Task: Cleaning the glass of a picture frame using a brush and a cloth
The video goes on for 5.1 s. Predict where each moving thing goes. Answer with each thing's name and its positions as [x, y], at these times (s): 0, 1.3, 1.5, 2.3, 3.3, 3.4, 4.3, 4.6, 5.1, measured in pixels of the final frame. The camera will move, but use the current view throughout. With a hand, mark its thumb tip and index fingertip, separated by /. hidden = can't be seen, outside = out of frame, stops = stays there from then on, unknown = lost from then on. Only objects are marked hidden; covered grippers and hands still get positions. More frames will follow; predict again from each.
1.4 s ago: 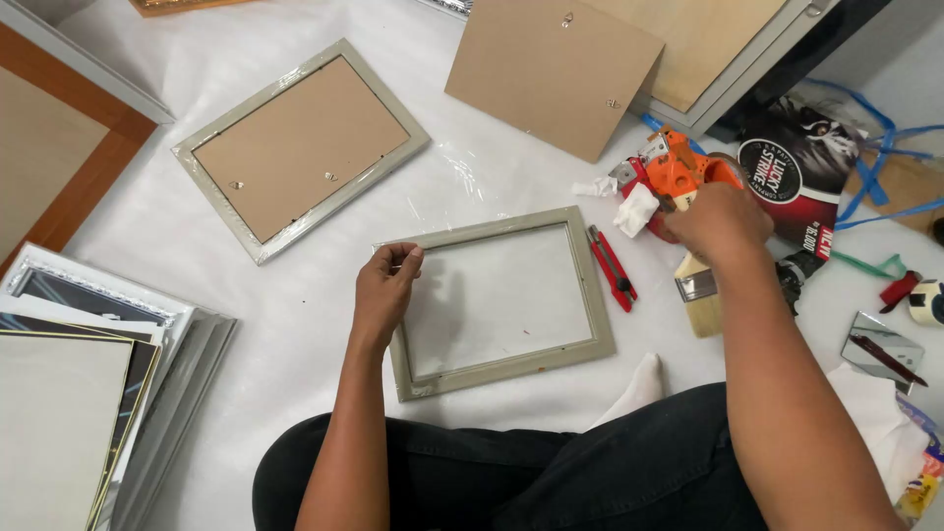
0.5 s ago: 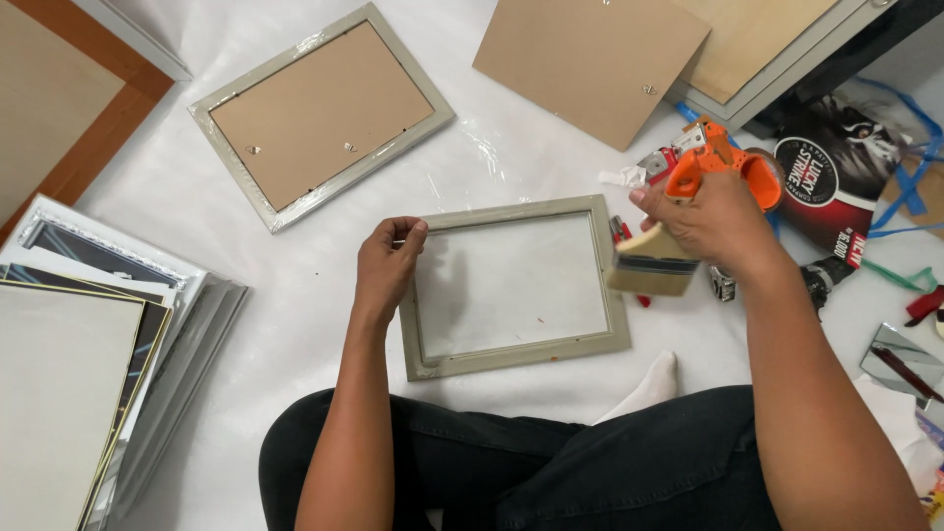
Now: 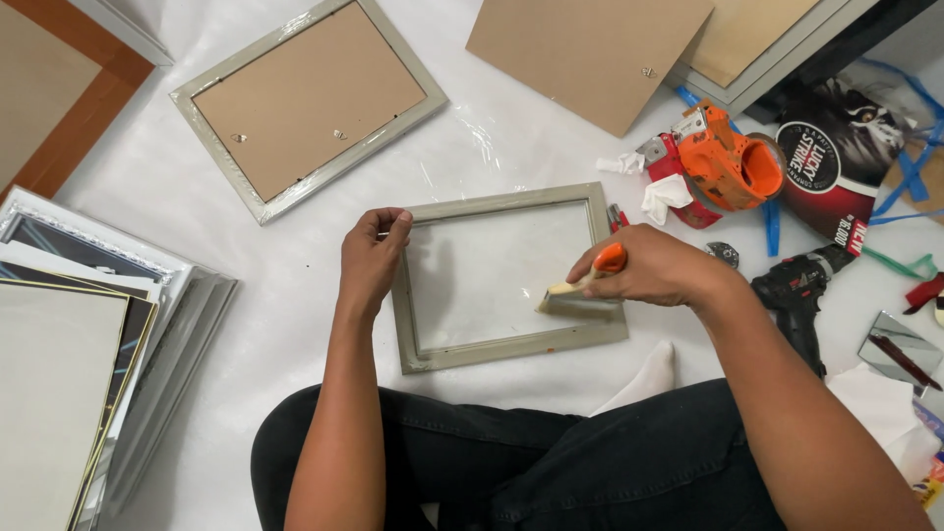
paintbrush with orange-tipped handle: [581, 289] [557, 212] [542, 294] [485, 340] [430, 238] [433, 264] [546, 316] [517, 319] [580, 284]
left hand: [406, 217]/[405, 219] [408, 219]/[405, 222] [411, 219]/[406, 223] [403, 220]/[399, 224] [366, 209]/[348, 210] [367, 208]/[349, 209] [377, 209]/[353, 209] [381, 212]/[355, 212] [386, 211]/[361, 210]
right hand: [592, 298]/[578, 282] [570, 230]/[559, 213] [552, 294]/[534, 286] [499, 352]/[474, 335] [434, 236]/[432, 226] [421, 267]/[427, 251] [554, 320]/[541, 308] [531, 332]/[510, 315] [591, 294]/[572, 273]

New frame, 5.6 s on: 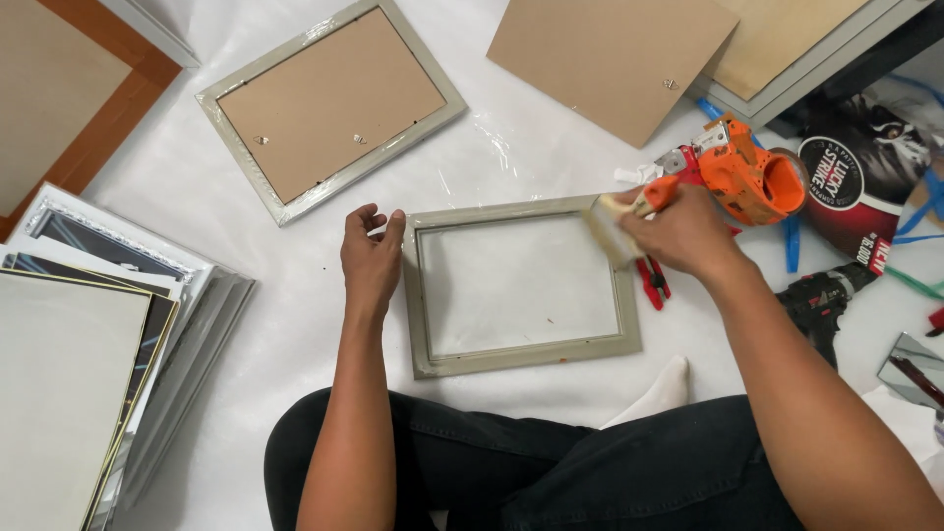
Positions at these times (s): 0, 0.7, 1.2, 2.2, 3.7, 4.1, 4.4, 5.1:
paintbrush with orange-tipped handle: [627, 218] [568, 236] [416, 312] [587, 287] [438, 292] [537, 243] [529, 300] [725, 321]
left hand: [401, 213]/[375, 212] [392, 211]/[368, 208] [384, 205]/[363, 204] [391, 211]/[368, 206] [391, 214]/[358, 212] [393, 216]/[360, 211] [398, 216]/[362, 210] [402, 218]/[365, 213]
right hand: [623, 229]/[621, 214] [563, 244]/[566, 246] [427, 319]/[421, 307] [594, 290]/[593, 267] [450, 299]/[441, 284] [542, 251]/[544, 224] [541, 313]/[533, 278] [691, 302]/[698, 308]

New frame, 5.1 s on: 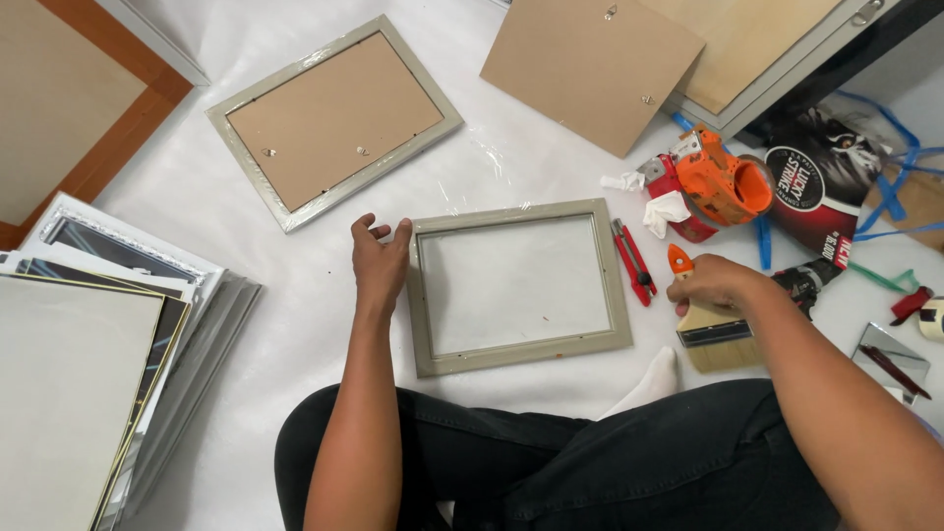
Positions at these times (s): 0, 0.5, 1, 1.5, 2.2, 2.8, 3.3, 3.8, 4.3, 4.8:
crumpled white tissue: [664, 212] [664, 212] [655, 221] [573, 213] [530, 247] [529, 257] [524, 264] [569, 260] [636, 234] [568, 240]
left hand: [406, 223]/[371, 221] [410, 226]/[373, 224] [414, 226]/[379, 219] [501, 254]/[500, 241] [511, 237]/[518, 247] [514, 240]/[516, 248] [380, 190]/[396, 202] [389, 211]/[391, 224] [403, 222]/[395, 230] [416, 229]/[403, 236]
right hand: [673, 299]/[680, 306] [677, 237]/[696, 228] [674, 221]/[676, 216] [605, 217]/[615, 218] [543, 244]/[553, 244] [524, 257]/[526, 252] [529, 276]/[522, 266] [572, 268]/[572, 269] [635, 243]/[635, 233] [573, 250]/[567, 239]

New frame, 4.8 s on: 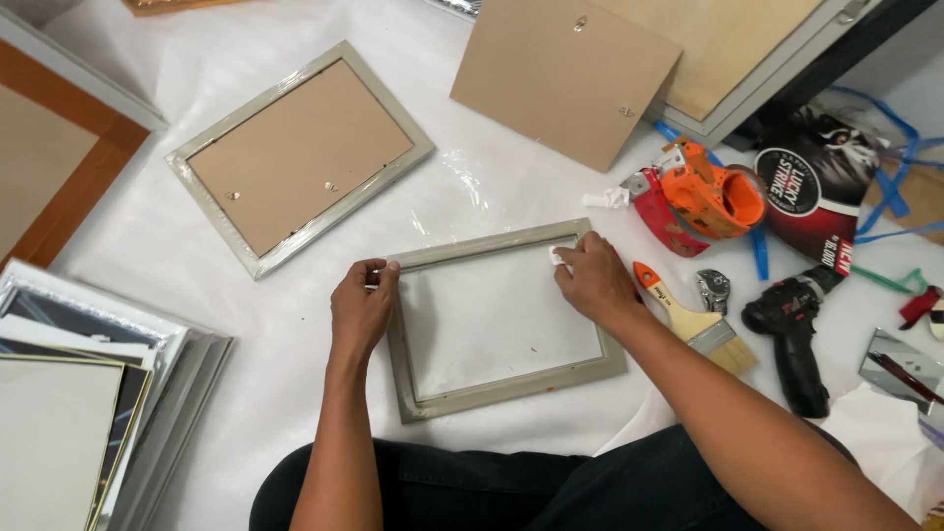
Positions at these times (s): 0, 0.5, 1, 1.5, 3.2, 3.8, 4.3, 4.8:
crumpled white tissue: [559, 257] [538, 255] [530, 258] [518, 276] [491, 264] [516, 276] [543, 289] [543, 289]
dark grey cloth: hidden hidden hidden hidden hidden [575, 276] [686, 288] outside
left hand: [394, 265]/[383, 270] [404, 267]/[392, 271] [411, 268]/[396, 268] [500, 329]/[503, 285] [511, 311]/[494, 271] [518, 334]/[510, 284] [652, 304]/[666, 275] [835, 266]/[791, 216]
right hand: [564, 269]/[557, 256] [546, 268]/[542, 262] [542, 275]/[539, 282] [559, 316]/[551, 285] unknown

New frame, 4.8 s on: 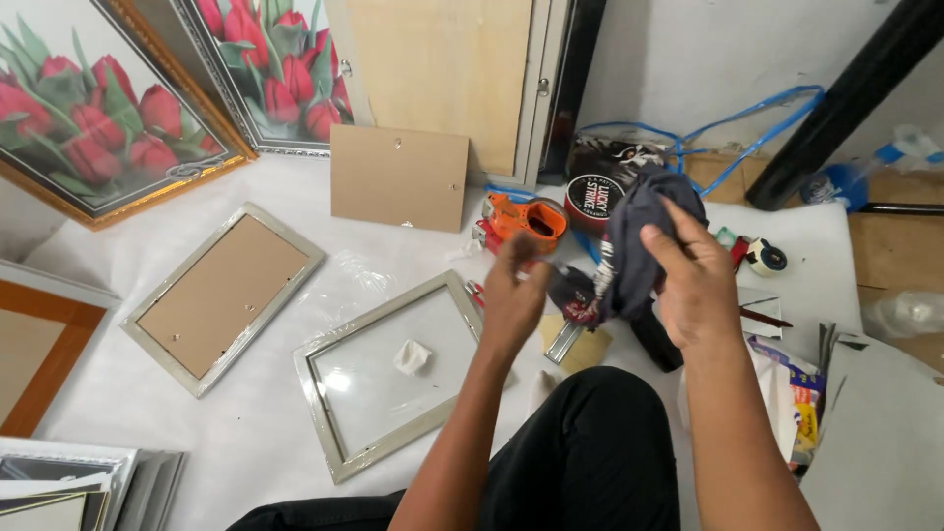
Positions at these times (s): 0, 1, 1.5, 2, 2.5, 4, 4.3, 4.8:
dark grey cloth: [640, 248] [583, 276] [595, 288] [574, 273] [593, 246] [624, 243] [594, 226] [585, 232]
left hand: [553, 263]/[534, 237] [549, 274]/[545, 273] [538, 224]/[525, 233] [561, 206]/[542, 210] [469, 169]/[444, 161] [446, 158]/[466, 176] [433, 151]/[454, 166] [433, 182]/[442, 179]
right hand: [646, 225]/[649, 201] [641, 249]/[639, 252] [693, 250]/[708, 246] [630, 287]/[650, 274] [752, 255]/[736, 233] [792, 217]/[807, 157] [764, 204]/[759, 161] [752, 196]/[757, 153]

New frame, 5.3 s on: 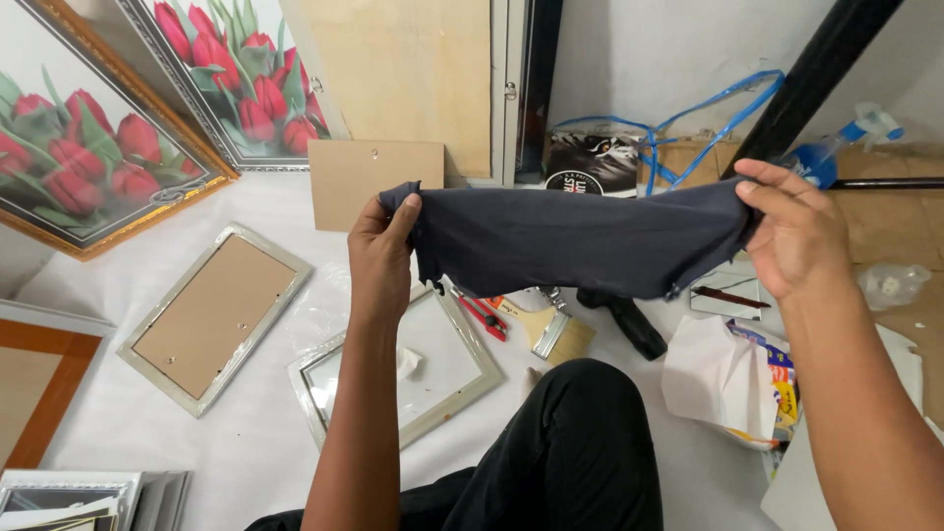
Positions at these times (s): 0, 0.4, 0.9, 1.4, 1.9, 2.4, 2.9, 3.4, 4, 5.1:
dark grey cloth: [572, 240] [568, 250] [588, 253] [571, 250] [608, 281] [563, 320] [557, 327] [563, 322] [585, 316] [497, 327]
left hand: [411, 199]/[420, 196] [381, 221]/[380, 220] [483, 225]/[500, 236] [547, 218]/[586, 229] [541, 276]/[547, 262] [522, 363]/[534, 343] [506, 321]/[482, 318] [527, 343]/[513, 353] [535, 324]/[527, 318] [469, 310]/[489, 316]
right hand: [749, 188]/[741, 163] [765, 231]/[757, 224] [687, 193]/[676, 199] [599, 242]/[585, 216] [669, 219]/[641, 207] [626, 343]/[609, 340] [602, 315]/[624, 299] [596, 338]/[629, 339] [632, 315]/[614, 290] [521, 301]/[530, 298]

